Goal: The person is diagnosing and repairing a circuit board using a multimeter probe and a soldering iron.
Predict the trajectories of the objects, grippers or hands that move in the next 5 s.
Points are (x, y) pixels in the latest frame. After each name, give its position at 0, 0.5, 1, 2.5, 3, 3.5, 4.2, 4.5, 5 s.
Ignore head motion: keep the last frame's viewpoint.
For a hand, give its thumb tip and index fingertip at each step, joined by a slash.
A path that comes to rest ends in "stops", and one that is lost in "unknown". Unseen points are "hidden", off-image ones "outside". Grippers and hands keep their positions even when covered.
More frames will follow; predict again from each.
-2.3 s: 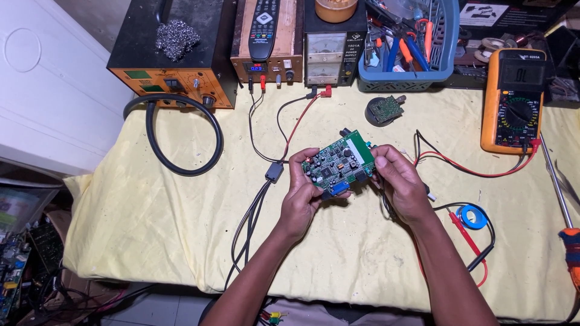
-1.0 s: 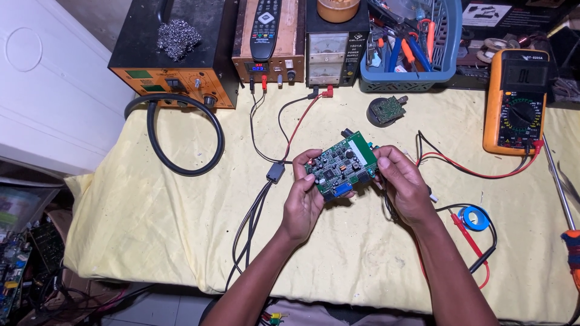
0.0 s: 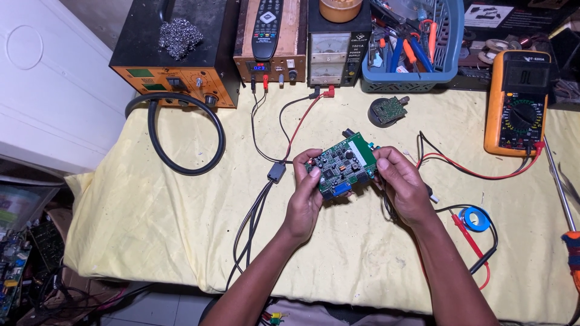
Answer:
left hand: (317, 172)/(318, 153) (341, 165)/(318, 153) (339, 158)/(314, 156) (333, 158)/(315, 157) (342, 155)/(316, 157) (343, 154)/(315, 158) (342, 155)/(314, 159) (333, 166)/(316, 156) (339, 163)/(315, 156)
right hand: (383, 160)/(372, 161) (374, 162)/(362, 163) stops

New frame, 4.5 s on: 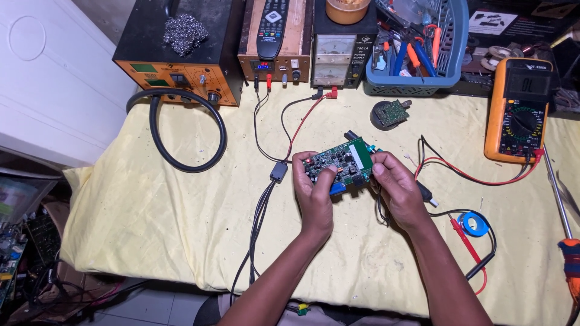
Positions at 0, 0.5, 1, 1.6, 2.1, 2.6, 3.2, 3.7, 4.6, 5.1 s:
left hand: (335, 167)/(319, 157) (342, 164)/(318, 157) (342, 162)/(317, 158) (338, 160)/(317, 161) (336, 160)/(318, 160) (340, 158)/(317, 161) (341, 158)/(313, 162) (341, 158)/(312, 161) (340, 159)/(313, 161) (302, 156)/(316, 155)

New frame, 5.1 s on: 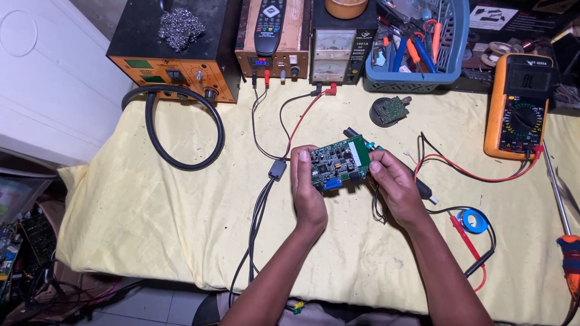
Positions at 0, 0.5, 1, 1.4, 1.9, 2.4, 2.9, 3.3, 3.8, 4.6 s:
green circuit board: (339, 163) (351, 153) (355, 153) (355, 154) (356, 154) (352, 156) (351, 157) (340, 161) (338, 157) (335, 152)
thin black power lead with clips: (376, 199) (393, 185) (395, 185) (395, 186) (395, 187) (393, 188) (393, 188) (387, 188) (387, 187) (383, 183)
left hand: (301, 152)/(316, 152) (335, 159)/(327, 140) (349, 161)/(335, 137) (350, 161)/(335, 139) (348, 160)/(335, 140) (344, 155)/(336, 142) (330, 153)/(330, 143) (339, 153)/(320, 152) (334, 154)/(317, 149) (338, 152)/(313, 144)
right hand: (375, 162)/(363, 162) (411, 145)/(401, 137) (415, 143)/(405, 134) (413, 143)/(404, 135) (414, 143)/(404, 135) (412, 143)/(402, 135) (411, 144)/(401, 135) (406, 145)/(397, 137) (404, 143)/(397, 135) (398, 145)/(391, 139)

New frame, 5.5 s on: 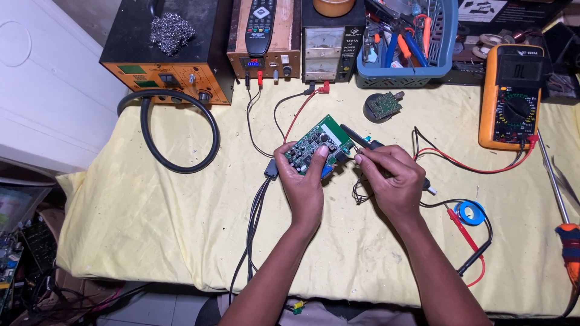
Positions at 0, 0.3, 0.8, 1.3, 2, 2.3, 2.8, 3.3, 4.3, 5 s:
green circuit board: (319, 149) (315, 148) (309, 147) (316, 145) (353, 150) (360, 160) (367, 164) stops
thin black power lead with clips: (361, 184) (375, 181) (406, 186) stops
left hand: (326, 148)/(299, 144) (317, 146)/(296, 144) (300, 148)/(287, 145) (305, 149)/(294, 142) (342, 158)/(329, 138) (354, 166)/(345, 142) (353, 163)/(350, 149) stops
right hand: (359, 155)/(359, 150) (377, 147)/(379, 140) (428, 136)/(428, 132) (444, 138)/(447, 133) (395, 146)/(381, 134) (388, 149)/(376, 151) (370, 157)/(377, 146) (367, 157)/(379, 149) (368, 157)/(379, 149) (365, 159)/(377, 139)

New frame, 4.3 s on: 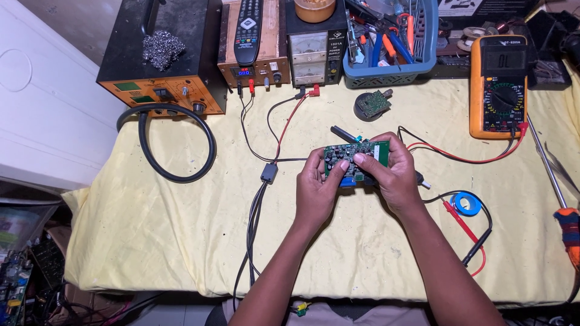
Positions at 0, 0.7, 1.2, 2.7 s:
green circuit board: (357, 163) (354, 163) (337, 160) (333, 161)
left hand: (342, 162)/(337, 149) (341, 161)/(336, 151) (325, 160)/(319, 149) (323, 160)/(316, 151)
right hand: (358, 155)/(368, 147) (354, 158)/(365, 138) (436, 143)/(439, 124) (504, 184)/(504, 174)

